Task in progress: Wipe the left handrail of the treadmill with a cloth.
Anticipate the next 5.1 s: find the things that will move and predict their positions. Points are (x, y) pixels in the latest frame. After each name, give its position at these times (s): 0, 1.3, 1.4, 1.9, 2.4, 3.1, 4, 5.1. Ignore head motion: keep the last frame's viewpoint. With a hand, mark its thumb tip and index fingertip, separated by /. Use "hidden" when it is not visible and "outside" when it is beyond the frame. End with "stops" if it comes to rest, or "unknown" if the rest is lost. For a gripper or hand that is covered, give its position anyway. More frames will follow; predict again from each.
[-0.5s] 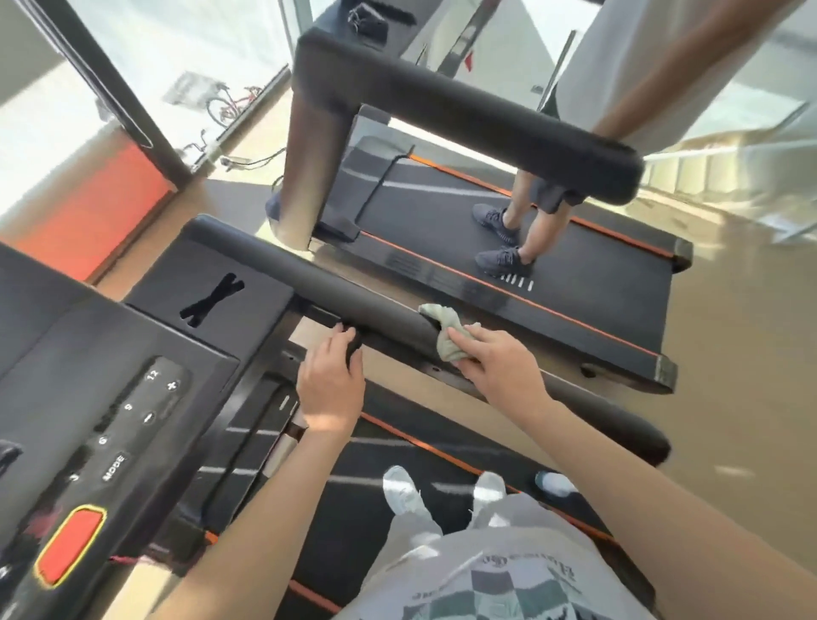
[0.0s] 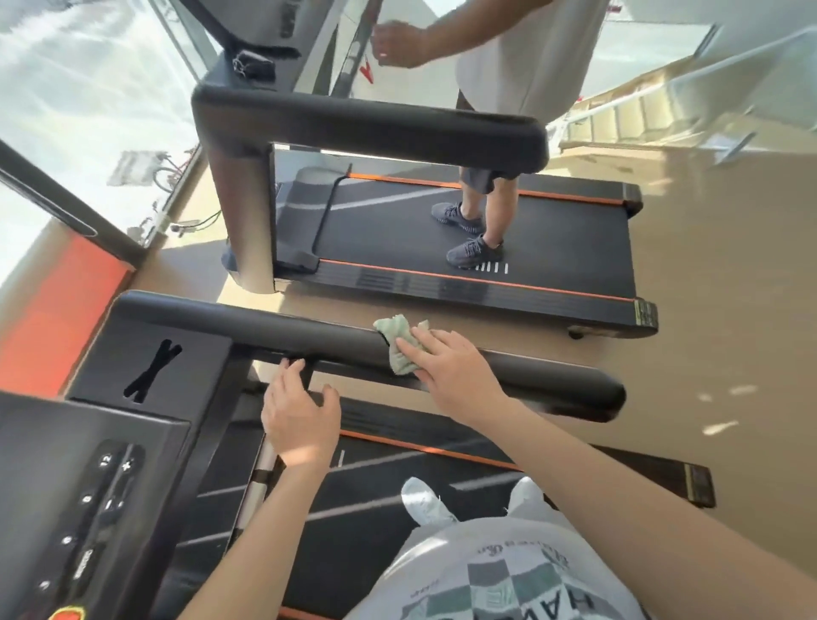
light green cloth: (398, 343) (601, 374) (590, 372) (555, 374) (590, 384) (387, 339) (622, 380) (734, 511)
left hand: (325, 390)/(300, 366) (508, 366)/(484, 354) (507, 367)/(485, 353) (503, 362)/(485, 352) (583, 389)/(583, 368) (392, 344)/(381, 334) (622, 370)/(614, 381) (715, 480)/(724, 488)
right hand: (419, 372)/(406, 344) (613, 382)/(605, 361) (604, 379)/(592, 359) (573, 411)/(569, 381) (610, 398)/(607, 372) (526, 390)/(542, 359) (603, 411)/(622, 398) (771, 526)/(758, 533)

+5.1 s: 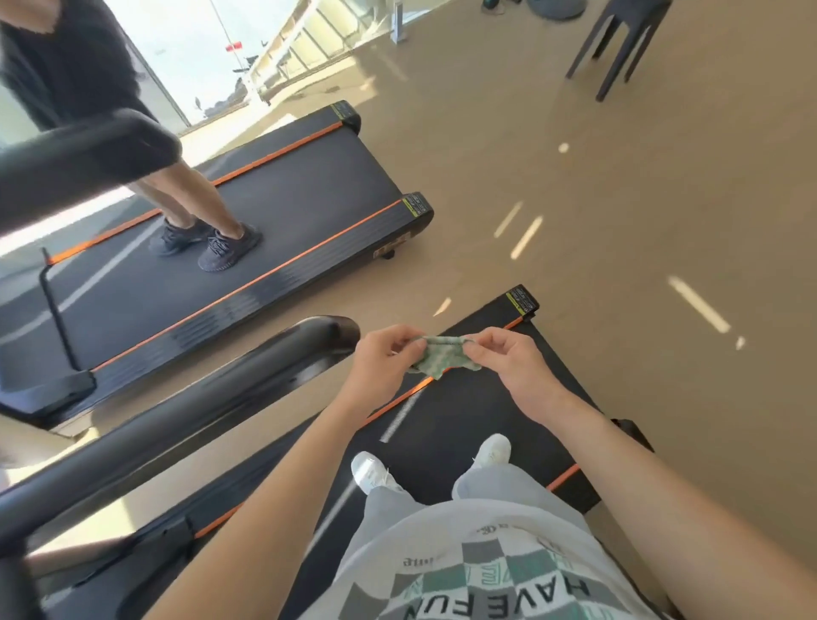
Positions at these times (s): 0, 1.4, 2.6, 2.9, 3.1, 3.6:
light green cloth: (443, 355) (739, 185) (551, 209) (525, 254) (494, 282) (429, 350)
left hand: (420, 343)/(428, 344) (722, 170)/(717, 169) (550, 229)/(553, 224) (526, 275)/(526, 271) (503, 309)/(501, 304) (445, 365)/(441, 366)
right hand: (465, 347)/(467, 356) (765, 176)/(773, 172) (549, 190)/(549, 190) (504, 231)/(504, 235) (473, 267)/(475, 269) (405, 344)/(408, 346)

